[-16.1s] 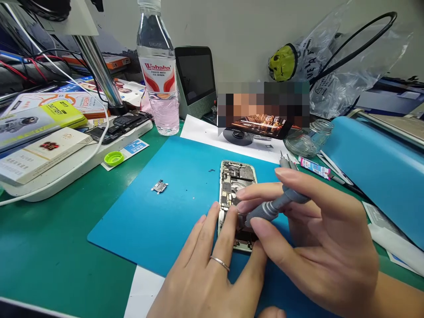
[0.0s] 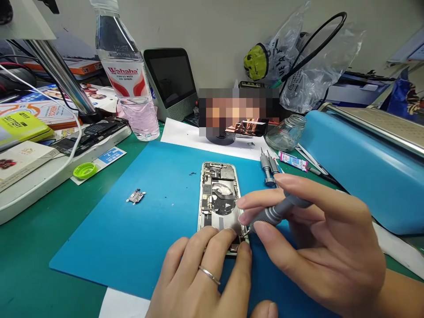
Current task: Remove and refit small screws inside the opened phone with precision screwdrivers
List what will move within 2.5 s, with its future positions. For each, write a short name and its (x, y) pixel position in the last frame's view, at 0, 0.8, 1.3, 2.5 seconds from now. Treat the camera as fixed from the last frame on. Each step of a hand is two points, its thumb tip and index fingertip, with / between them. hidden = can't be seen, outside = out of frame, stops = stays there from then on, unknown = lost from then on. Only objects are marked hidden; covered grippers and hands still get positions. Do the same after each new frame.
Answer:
left hand: (252, 281)/(248, 242) (264, 289)/(248, 242) stops

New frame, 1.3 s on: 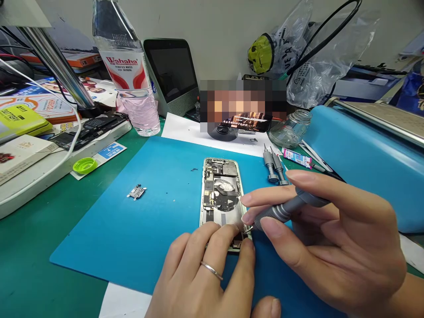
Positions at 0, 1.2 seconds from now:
right hand: (261, 217)/(278, 170) (264, 226)/(281, 176)

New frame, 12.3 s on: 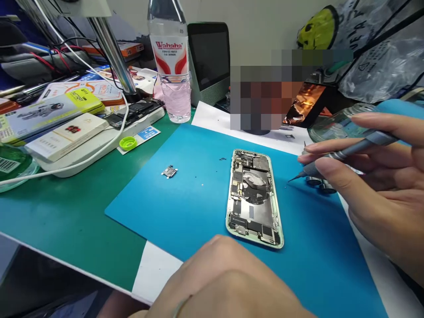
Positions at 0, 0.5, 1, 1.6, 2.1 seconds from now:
gray precision screwdriver: (342, 155) (351, 153) (372, 160) (363, 180) (372, 210)
right hand: (311, 158)/(343, 109) (312, 160)/(360, 105) (351, 155)/(406, 109) (347, 174)/(408, 121) unknown

